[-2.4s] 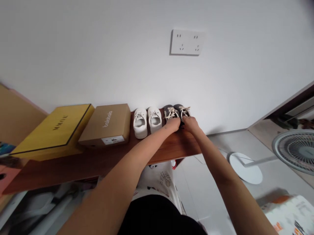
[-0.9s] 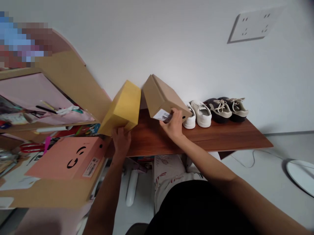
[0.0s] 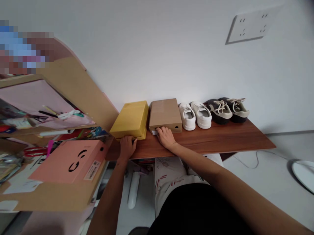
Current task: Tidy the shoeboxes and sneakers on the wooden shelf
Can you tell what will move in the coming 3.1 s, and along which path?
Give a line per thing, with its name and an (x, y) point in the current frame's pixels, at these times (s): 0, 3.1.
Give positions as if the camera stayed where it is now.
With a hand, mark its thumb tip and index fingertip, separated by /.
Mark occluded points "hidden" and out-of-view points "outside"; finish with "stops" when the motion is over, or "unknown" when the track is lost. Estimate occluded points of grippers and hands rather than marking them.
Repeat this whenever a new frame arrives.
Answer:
left hand: (137, 141)/(134, 141) (234, 121)/(227, 112)
right hand: (159, 135)/(157, 131) (259, 115)/(258, 114)

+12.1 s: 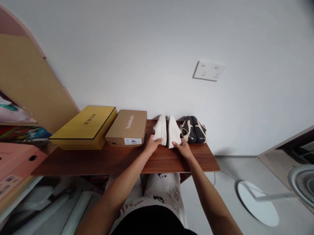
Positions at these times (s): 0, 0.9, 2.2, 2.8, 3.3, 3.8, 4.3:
left hand: (163, 139)/(157, 136) (161, 143)/(162, 138) (192, 140)/(188, 136) (193, 142)/(193, 139) (193, 147)/(195, 137) (98, 145)/(96, 149) (72, 137)/(68, 141)
right hand: (173, 142)/(175, 140) (168, 142)/(169, 137) (200, 138)/(201, 136) (199, 141)/(199, 136) (198, 139)/(198, 134) (138, 149)/(139, 152) (134, 133)/(132, 138)

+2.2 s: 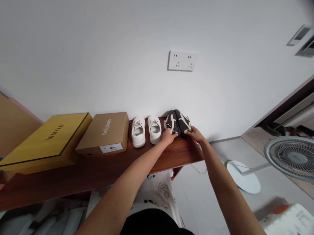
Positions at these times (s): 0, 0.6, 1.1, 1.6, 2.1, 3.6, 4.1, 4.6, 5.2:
left hand: (177, 136)/(172, 132) (178, 138)/(178, 134) (177, 143)/(178, 132) (65, 163)/(65, 167) (30, 160)/(26, 165) (63, 168)/(57, 164) (145, 136)/(144, 136) (143, 142)/(136, 133) (174, 127)/(174, 127)
right hand: (184, 132)/(186, 130) (184, 136)/(183, 130) (182, 133)/(182, 128) (117, 157)/(120, 160) (112, 140)/(111, 146) (101, 164)/(105, 152) (156, 136)/(160, 135) (172, 142)/(175, 140) (193, 128)/(192, 128)

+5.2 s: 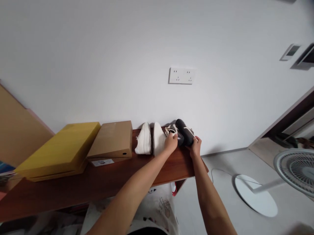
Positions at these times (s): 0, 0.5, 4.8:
left hand: (176, 136)/(176, 136) (170, 153)/(166, 141) (29, 162)/(33, 160)
right hand: (194, 137)/(194, 137) (192, 144)/(197, 141) unknown

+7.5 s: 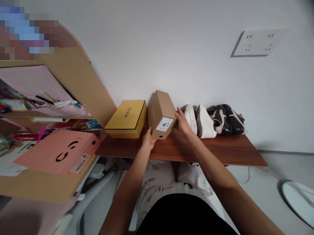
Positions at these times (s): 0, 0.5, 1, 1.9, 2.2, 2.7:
left hand: (151, 127)/(153, 128) (150, 120)/(148, 120) (150, 124)/(149, 123) (196, 130)/(187, 125) (195, 132)/(190, 124) (192, 132)/(191, 124)

